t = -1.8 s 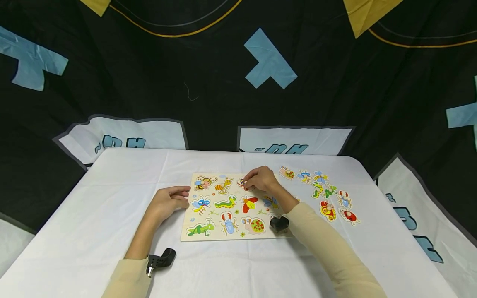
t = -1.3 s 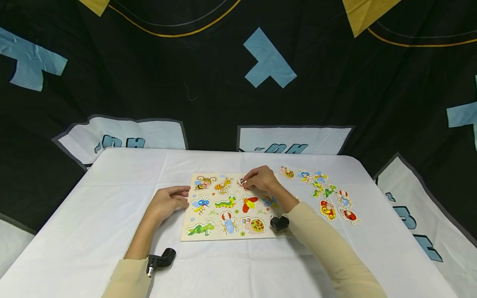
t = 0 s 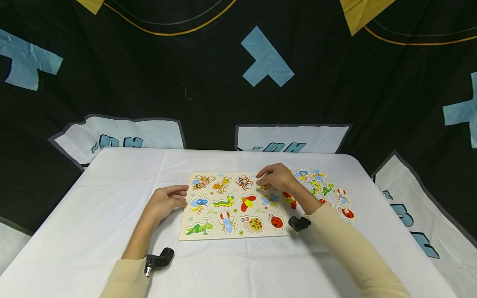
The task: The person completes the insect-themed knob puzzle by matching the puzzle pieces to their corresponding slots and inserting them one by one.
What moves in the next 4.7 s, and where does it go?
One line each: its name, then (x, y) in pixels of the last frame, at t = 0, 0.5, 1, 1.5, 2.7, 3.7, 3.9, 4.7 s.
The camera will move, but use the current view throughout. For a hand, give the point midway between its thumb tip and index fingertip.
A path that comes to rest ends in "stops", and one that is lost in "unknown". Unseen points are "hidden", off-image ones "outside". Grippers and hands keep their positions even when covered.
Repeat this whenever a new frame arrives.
orange and red butterfly puzzle piece: (326, 204) (326, 204) (326, 204) (326, 204) (326, 208) (326, 209) (325, 209) (316, 202)
right hand: (252, 179) (266, 182) (284, 186) (300, 191) (316, 204) (316, 206) (316, 205) (308, 199)

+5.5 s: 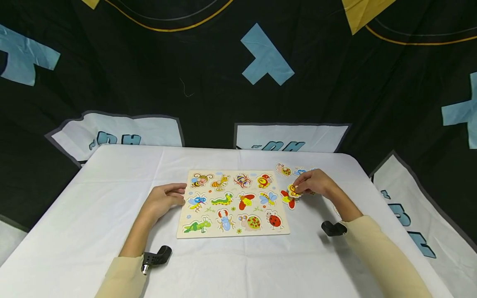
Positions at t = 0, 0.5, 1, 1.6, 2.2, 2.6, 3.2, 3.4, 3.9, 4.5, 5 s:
orange and red butterfly puzzle piece: (294, 191) (281, 186) (272, 183) (265, 182) stops
right hand: (288, 187) (275, 183) (267, 180) (260, 178) (258, 178) (257, 179) (257, 179) (257, 179) (257, 178) (270, 169) (282, 165)

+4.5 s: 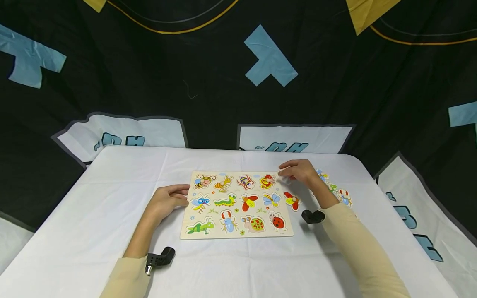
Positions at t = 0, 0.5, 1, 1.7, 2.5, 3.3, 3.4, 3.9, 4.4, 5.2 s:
blue fly puzzle piece: (305, 175) (305, 175) (305, 175) (303, 175) (303, 175) (302, 174) (301, 173) (292, 174) (282, 176) (260, 181)
right hand: (274, 170) (285, 166) (297, 169) (299, 174) (299, 173) (298, 172) (297, 172) (290, 173) (278, 175) (257, 179)

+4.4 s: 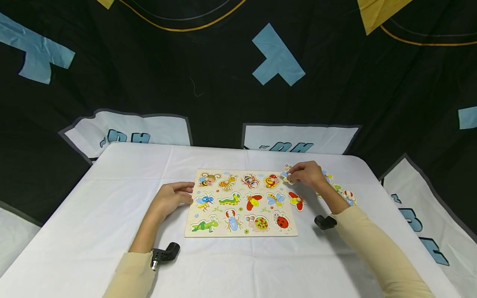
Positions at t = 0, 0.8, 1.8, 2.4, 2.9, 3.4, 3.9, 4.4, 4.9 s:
blue fly puzzle piece: (287, 176) (265, 180) (232, 187) (216, 197) (209, 199) (204, 201) stops
right hand: (283, 175) (262, 179) (229, 187) (214, 195) (208, 198) (203, 200) (199, 201) stops

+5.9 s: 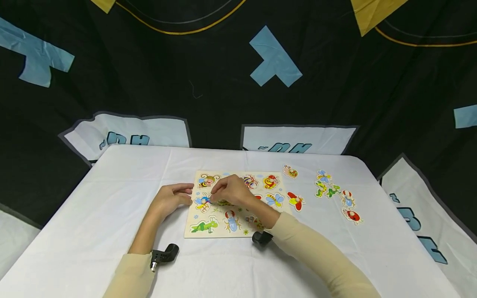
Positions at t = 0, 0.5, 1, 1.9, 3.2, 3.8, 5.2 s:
right hand: (206, 197) (219, 190) (231, 185) (257, 176) (291, 171) (308, 176) (312, 187)

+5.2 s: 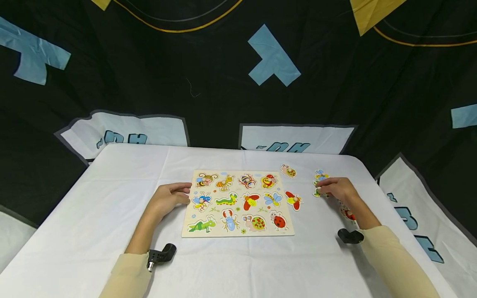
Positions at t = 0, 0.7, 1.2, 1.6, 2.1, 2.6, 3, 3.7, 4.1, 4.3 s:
green caterpillar puzzle piece: (318, 189) (318, 189) (318, 189) (316, 188) (309, 187) (299, 186) (292, 186) (274, 186) (262, 186) (256, 188)
right hand: (310, 187) (311, 187) (311, 187) (310, 186) (304, 184) (295, 183) (288, 183) (271, 184) (260, 185) (254, 186)

